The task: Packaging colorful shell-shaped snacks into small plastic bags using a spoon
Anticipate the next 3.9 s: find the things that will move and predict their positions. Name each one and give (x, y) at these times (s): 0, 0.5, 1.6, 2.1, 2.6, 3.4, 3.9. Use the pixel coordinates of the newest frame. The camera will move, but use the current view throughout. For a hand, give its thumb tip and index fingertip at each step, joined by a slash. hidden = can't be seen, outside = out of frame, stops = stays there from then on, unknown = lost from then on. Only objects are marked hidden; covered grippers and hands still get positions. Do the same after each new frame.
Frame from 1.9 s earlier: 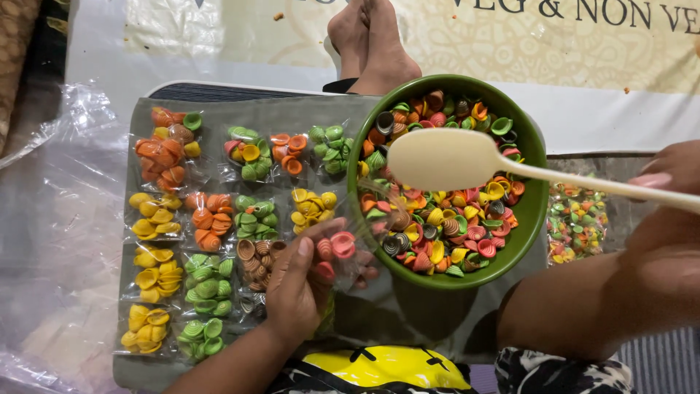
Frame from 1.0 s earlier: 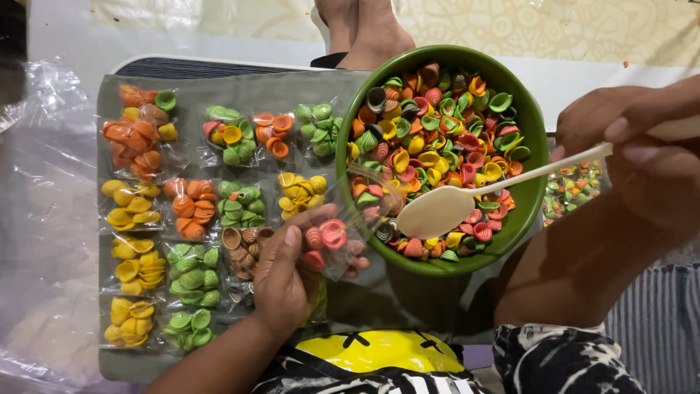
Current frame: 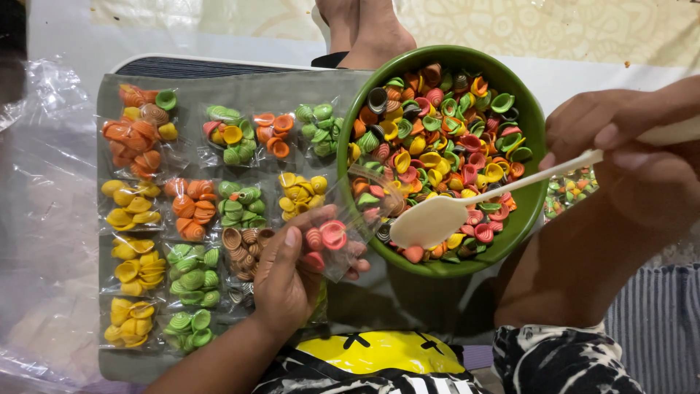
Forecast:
white plastic spoon: (505, 189) (494, 162) (521, 133) (513, 167) (544, 141) (587, 104) (576, 103)
left hand: (294, 233)/(333, 213) (294, 233)/(334, 213) (303, 237)/(339, 214) (304, 235)/(340, 212) (307, 252)/(340, 219) stops
right hand: (620, 156)/(608, 139) (543, 112)/(538, 91) (683, 73)/(679, 63) outside/(670, 170) unknown

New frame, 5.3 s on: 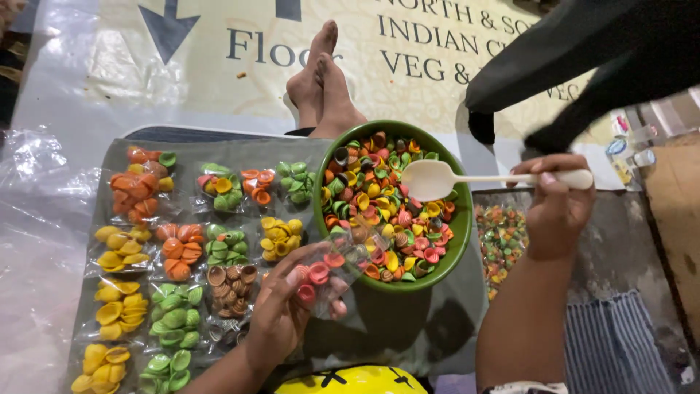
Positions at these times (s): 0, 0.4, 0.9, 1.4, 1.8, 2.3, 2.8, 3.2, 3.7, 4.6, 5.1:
white plastic spoon: (487, 178) (483, 193) (483, 196) (461, 221) (508, 217) (510, 229) (499, 226) (502, 227) (493, 236) (493, 227) (474, 223)
left hand: (299, 270)/(327, 248) (298, 272)/(329, 249) (298, 270)/(325, 246) (298, 270)/(328, 245) (309, 275)/(326, 244) (318, 284)/(326, 261) (315, 283)/(327, 259) (313, 282)/(327, 258) stops
right hand: (543, 177)/(538, 171) (534, 194)/(531, 191) (540, 198)/(537, 193) (530, 223)/(528, 215) (573, 248)/(578, 240) (563, 252)/(561, 244) (556, 244)/(554, 239) (560, 250)/(561, 244) (547, 258)/(546, 255) (547, 243)/(544, 238) (528, 228)/(526, 223)

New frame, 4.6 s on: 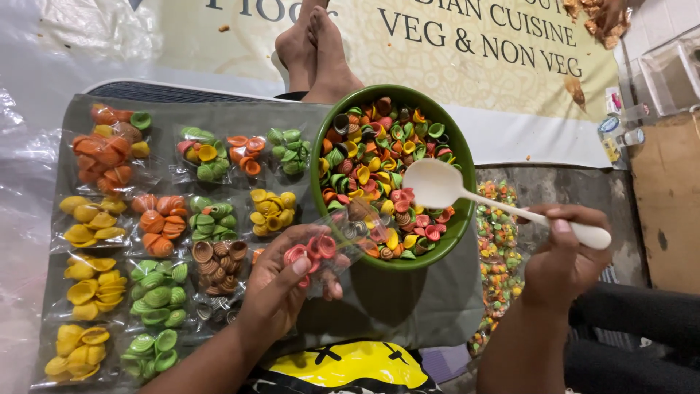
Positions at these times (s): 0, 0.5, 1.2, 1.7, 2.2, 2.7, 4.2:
white plastic spoon: (499, 206) (477, 200) (506, 200) (478, 241) (502, 219) (479, 210) (509, 206)
left hand: (307, 262)/(325, 235) (306, 261)/(326, 235) (309, 260)/(329, 227) (303, 264)/(326, 229) (312, 271)/(331, 227) (309, 269)/(329, 227) (311, 271)/(334, 225)
right hand: (556, 224)/(553, 219) (534, 207)/(532, 203) (578, 222)/(580, 210) (563, 282)/(568, 275) (564, 238)/(561, 235) (536, 216)/(535, 209) (581, 222)/(585, 210)

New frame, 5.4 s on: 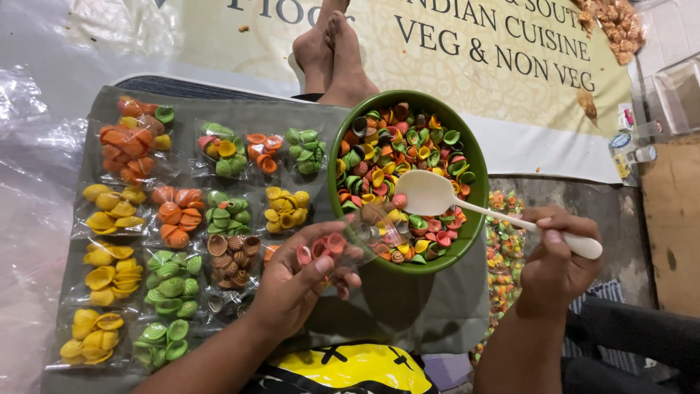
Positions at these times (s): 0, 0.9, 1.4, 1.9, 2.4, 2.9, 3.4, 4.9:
white plastic spoon: (490, 212) (490, 211) (475, 202) (507, 207) (531, 244) (546, 230) (535, 230) (515, 244)
small clear bag of pink shell snacks: (345, 245) (342, 243) (341, 241) (340, 244) (339, 256) (350, 267) (352, 260) (347, 250)
left hand: (329, 261)/(341, 230) (326, 259)/(342, 228) (325, 257)/(342, 225) (324, 257)/(344, 222) (337, 271)/(345, 246) (333, 275)/(336, 249) (333, 266)/(340, 245) (336, 266)/(348, 228)
right hand: (550, 229)/(544, 225) (547, 221)/(544, 217) (530, 203)/(528, 197) (584, 207)/(582, 201) (620, 278)/(620, 270) (611, 251)/(609, 246) (604, 246)/(600, 243) (599, 278)/(602, 272)

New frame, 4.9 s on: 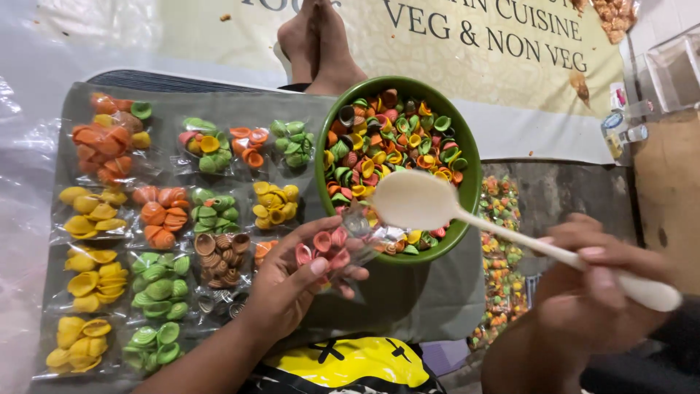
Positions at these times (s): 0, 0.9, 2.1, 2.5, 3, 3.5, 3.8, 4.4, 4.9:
white plastic spoon: (509, 234) (523, 209) (501, 207) (498, 196) (530, 199) (545, 237) (540, 216) (500, 211) (531, 207)
small clear bag of pink shell snacks: (338, 246) (348, 249) stops
right hand: (595, 266)/(597, 259) (588, 209)/(583, 205) (550, 177)/(547, 179) (554, 177)/(550, 175) (610, 182)/(604, 177) (645, 239)/(636, 230) (613, 223)/(609, 216) (561, 208)/(557, 203) (607, 207)/(601, 196)

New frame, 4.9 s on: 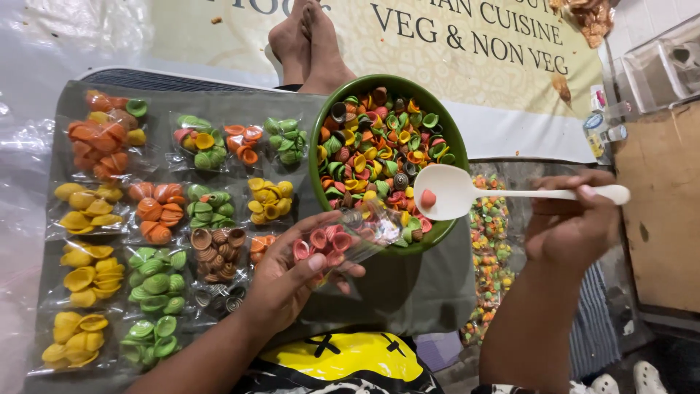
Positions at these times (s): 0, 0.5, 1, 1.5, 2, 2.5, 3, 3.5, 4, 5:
white plastic spoon: (512, 194) (522, 213) (411, 194) stops
small clear bag of pink shell snacks: (341, 239) (338, 238) (341, 252) (333, 309) (271, 354) (270, 363) (277, 346) (269, 331) (280, 339) outside
left hand: (324, 258)/(337, 216) (319, 258)/(336, 218) (336, 270)/(342, 234) (332, 326)/(334, 287) (278, 371)/(277, 323) (249, 378)/(255, 359) (253, 348)/(258, 338) (283, 341)/(270, 321) (283, 345)/(279, 327) (282, 382)/(288, 372)
right hand: (581, 193)/(577, 183) (603, 230)/(599, 221) (472, 248)/(469, 220) (369, 366)/(356, 318) (307, 366)/(301, 359) (307, 357)/(303, 341) (307, 330)/(302, 332) (293, 334)/(289, 322) (300, 331)/(293, 323) (317, 368)/(307, 370)

